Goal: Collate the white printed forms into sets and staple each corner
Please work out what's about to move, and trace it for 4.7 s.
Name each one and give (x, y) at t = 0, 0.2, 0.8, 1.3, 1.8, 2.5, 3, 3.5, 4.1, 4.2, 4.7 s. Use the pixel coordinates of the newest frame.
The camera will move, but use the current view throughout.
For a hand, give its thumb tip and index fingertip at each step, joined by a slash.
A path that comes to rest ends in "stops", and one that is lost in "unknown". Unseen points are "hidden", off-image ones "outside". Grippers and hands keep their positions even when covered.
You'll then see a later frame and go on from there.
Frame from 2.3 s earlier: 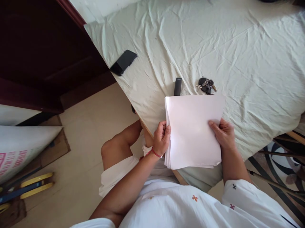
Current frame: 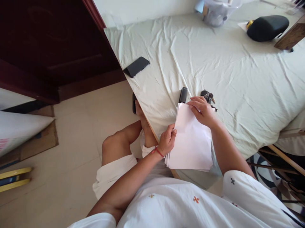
stack of white printed forms: (191, 137) (191, 138) (191, 139) (191, 139) (190, 140) (189, 143) (189, 143) (191, 145) (191, 144) (191, 140) (192, 136)
left hand: (176, 130)/(177, 127) (176, 130)/(177, 127) (177, 131)/(179, 128) (177, 131)/(177, 127) (176, 131)/(174, 124) (175, 129)/(175, 134) (174, 129)/(174, 134) (178, 113)/(179, 118) (177, 115)/(177, 120) stops
right hand: (191, 106)/(185, 106) (190, 106)/(183, 105) (187, 108)/(182, 105) (190, 107)/(189, 108) (189, 105)/(186, 105) (183, 112)/(176, 110) (185, 109)/(182, 111) (184, 111)/(181, 111) (188, 110)/(187, 114) (189, 108)/(188, 112) (190, 104)/(189, 106)

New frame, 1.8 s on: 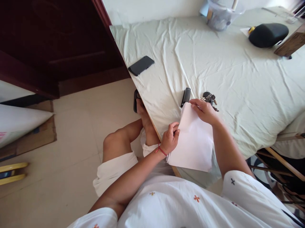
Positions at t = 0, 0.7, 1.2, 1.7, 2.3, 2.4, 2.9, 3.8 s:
left hand: (179, 130)/(177, 123) (178, 128)/(177, 133) (178, 128)/(176, 133) (182, 112)/(182, 117) (180, 114)/(180, 119) stops
right hand: (193, 105)/(189, 105) (186, 112)/(180, 110) (189, 109)/(185, 111) (188, 111)/(184, 111) (191, 110)/(189, 114) (192, 108)/(190, 112) (192, 104)/(191, 106) (193, 105)/(186, 98)

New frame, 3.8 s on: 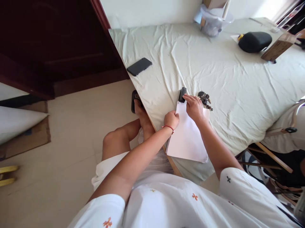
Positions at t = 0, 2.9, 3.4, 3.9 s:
stack of white printed forms: (189, 132) (182, 143) (180, 140) (185, 139)
left hand: (177, 114)/(178, 118) (154, 150)/(156, 150) (159, 148)/(156, 147) (155, 138)/(151, 133)
right hand: (188, 103)/(182, 97) (192, 129)/(192, 129) unknown

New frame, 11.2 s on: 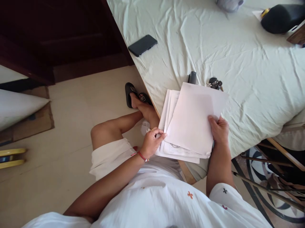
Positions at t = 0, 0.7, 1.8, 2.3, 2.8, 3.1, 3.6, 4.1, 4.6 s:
stack of white printed forms: (192, 124) (197, 122) (188, 124) (193, 123) (187, 126) (189, 125) (188, 125) (185, 127) (181, 136)
left hand: (166, 134)/(165, 136) (164, 130)/(158, 126) (165, 132)/(163, 140) (164, 131)/(164, 139) (164, 132)/(163, 140) (164, 132)/(164, 139) (164, 132)/(163, 140) (164, 135)/(162, 142) (162, 144)/(161, 150)
right hand: (209, 117)/(208, 117) (222, 115)/(222, 115) (205, 118)/(204, 116) (223, 115)/(222, 119) (229, 116)/(229, 124) (219, 116)/(221, 120) (207, 116)/(206, 118) (205, 118)/(208, 113) (184, 105)/(179, 103)

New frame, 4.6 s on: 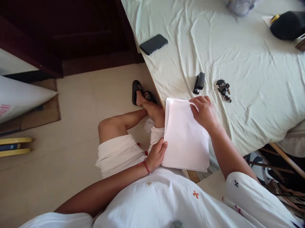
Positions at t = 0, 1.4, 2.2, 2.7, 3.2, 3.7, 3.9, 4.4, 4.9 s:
right hand: (191, 105)/(187, 102) (182, 100)/(180, 103) (175, 100)/(171, 98) (176, 100)/(174, 101) (177, 101)/(175, 103) (177, 102)/(175, 105) (176, 102)/(173, 105) (175, 104)/(173, 104) (177, 101)/(175, 103)

